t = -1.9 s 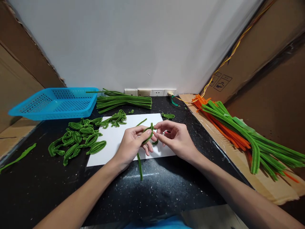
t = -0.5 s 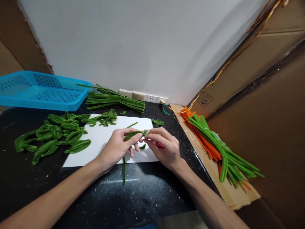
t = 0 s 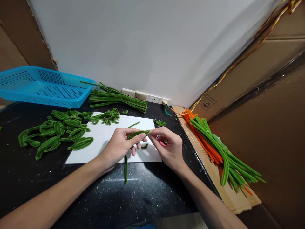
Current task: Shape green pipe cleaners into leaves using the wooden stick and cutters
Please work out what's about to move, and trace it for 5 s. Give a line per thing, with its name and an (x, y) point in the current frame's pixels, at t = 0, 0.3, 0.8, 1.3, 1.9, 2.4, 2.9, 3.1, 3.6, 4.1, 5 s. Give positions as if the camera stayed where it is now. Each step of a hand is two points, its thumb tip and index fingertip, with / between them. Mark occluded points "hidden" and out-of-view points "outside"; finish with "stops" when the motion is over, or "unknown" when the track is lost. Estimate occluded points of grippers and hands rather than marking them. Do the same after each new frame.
green pipe cleaner leaf: (138, 134) (138, 134) (138, 135) (134, 134) (136, 138) (136, 139) (136, 140) (136, 139) (135, 138) (139, 137) (139, 140)
left hand: (152, 137)/(149, 137) (152, 137)/(149, 136) (150, 136)/(148, 135) (148, 134)/(148, 136) (151, 139)/(151, 143) (153, 139)/(150, 145) (151, 141)/(147, 147) (151, 142)/(148, 149) (149, 139)/(148, 144) (150, 137)/(147, 145) (154, 140)/(149, 147)
right hand: (151, 136)/(149, 136) (149, 138)/(149, 140) (148, 141)/(146, 142) (147, 142)/(146, 135) (150, 141)/(147, 137) (150, 140)/(146, 141) (149, 142)/(145, 146) (149, 142)/(147, 146) (150, 140)/(147, 146) (146, 146)/(142, 148) (151, 140)/(153, 151)

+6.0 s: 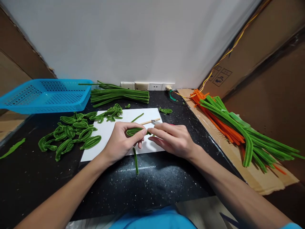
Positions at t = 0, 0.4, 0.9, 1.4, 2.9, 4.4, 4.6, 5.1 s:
green pipe cleaner leaf: (135, 132) (138, 134) (138, 132) (140, 131) (142, 140) (144, 138) (146, 134) (150, 122)
left hand: (150, 131)/(148, 137) (153, 135)/(150, 141) (150, 132)/(150, 137) (152, 131)/(153, 134) (147, 138)/(152, 139) (150, 135)/(154, 137) (147, 139)/(153, 142) (149, 123)/(151, 131)
right hand: (153, 136)/(149, 131) (154, 135)/(149, 137) (150, 132)/(152, 137) (154, 132)/(156, 139) (150, 133)/(156, 139) (151, 136)/(156, 142) (153, 134)/(159, 143) (160, 119)/(163, 127)

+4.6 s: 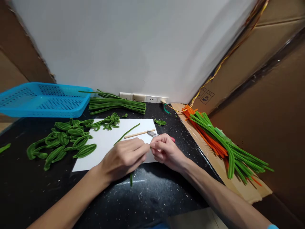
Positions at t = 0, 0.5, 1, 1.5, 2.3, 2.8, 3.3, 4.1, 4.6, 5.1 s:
green pipe cleaner leaf: (143, 144) (147, 133) (148, 135) (144, 136) (146, 138) (147, 141) (145, 143) (146, 147) (145, 141) (146, 140)
left hand: (144, 149)/(148, 153) (146, 134)/(147, 142) (151, 142)/(150, 145) (149, 142)/(145, 149) (148, 144)/(147, 151) (150, 140)/(148, 138) (147, 138)/(146, 141) (151, 142)/(150, 145) (148, 142)/(148, 138) (148, 145)/(147, 139)
right hand: (149, 144)/(154, 153) (156, 131)/(158, 138) (148, 134)/(153, 141) (145, 139)/(143, 140) (147, 140)/(152, 149) (149, 141)/(155, 149) (148, 136)/(148, 140) (148, 141)/(151, 143) (146, 139)/(148, 138) (146, 142)/(146, 141)

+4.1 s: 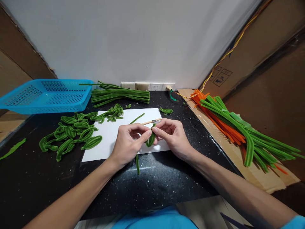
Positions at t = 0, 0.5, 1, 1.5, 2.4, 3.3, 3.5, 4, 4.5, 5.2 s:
green pipe cleaner leaf: (151, 137) (151, 131) (151, 129) (150, 129) (156, 128) (155, 125) (154, 131) (155, 126) (152, 125) (153, 124)
left hand: (156, 132)/(155, 135) (153, 131)/(153, 128) (154, 135)/(153, 129) (155, 133)/(151, 129) (157, 132)/(155, 143) (160, 133)/(154, 147) (155, 135)/(152, 147) (157, 130)/(153, 144) (152, 127)/(151, 127) (151, 124)/(148, 121)
right hand: (152, 130)/(156, 132) (150, 129)/(153, 127) (151, 131)/(152, 131) (147, 132)/(151, 130) (152, 124)/(149, 128) (152, 125)/(150, 128) (152, 129)/(148, 130) (151, 126)/(151, 130) (153, 129)/(147, 128) (163, 130)/(154, 121)

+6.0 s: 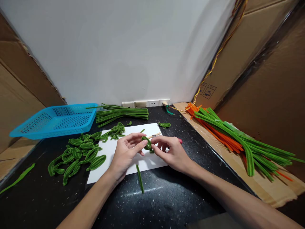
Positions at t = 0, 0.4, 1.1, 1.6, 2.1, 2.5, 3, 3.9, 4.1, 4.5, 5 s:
left hand: (150, 141)/(147, 137) (149, 142)/(148, 138) (143, 135)/(140, 132) (148, 141)/(149, 140) (149, 140)/(149, 145) (150, 141)/(149, 146) (150, 142)/(148, 147) (150, 143)/(149, 146) (148, 140)/(146, 143) (153, 141)/(152, 143) (153, 144)/(154, 147)
right hand: (152, 146)/(149, 148) (151, 148)/(150, 148) (148, 146)/(147, 139) (153, 138)/(154, 138) (150, 144)/(149, 142) (149, 145)/(150, 144) (148, 147)/(151, 145) (148, 146)/(152, 147) (149, 142)/(148, 141) (154, 140)/(153, 142) (152, 142)/(155, 149)

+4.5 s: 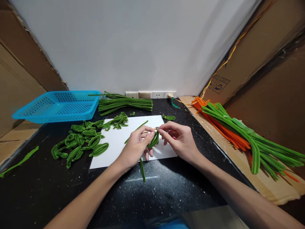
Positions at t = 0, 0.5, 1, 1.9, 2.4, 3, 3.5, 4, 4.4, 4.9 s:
green pipe cleaner leaf: (153, 140) (148, 138) (150, 139) (153, 139) (149, 139) (152, 141) (154, 142) (149, 140) (147, 139) (150, 141)
left hand: (158, 132)/(156, 134) (158, 135)/(158, 139) (155, 130)/(157, 142) (157, 141)/(160, 143) (159, 138)/(160, 144) (153, 144)/(155, 148) (158, 134)/(156, 143) (159, 135)/(157, 142) (160, 139)/(155, 146) (158, 137)/(158, 148)
right hand: (159, 131)/(157, 133) (157, 133)/(160, 141) (159, 136)/(159, 142) (158, 136)/(163, 142) (157, 134)/(163, 146) (153, 140)/(165, 145) (161, 138)/(161, 144) (160, 139)/(156, 140) (161, 141)/(159, 147) (161, 138)/(163, 144)

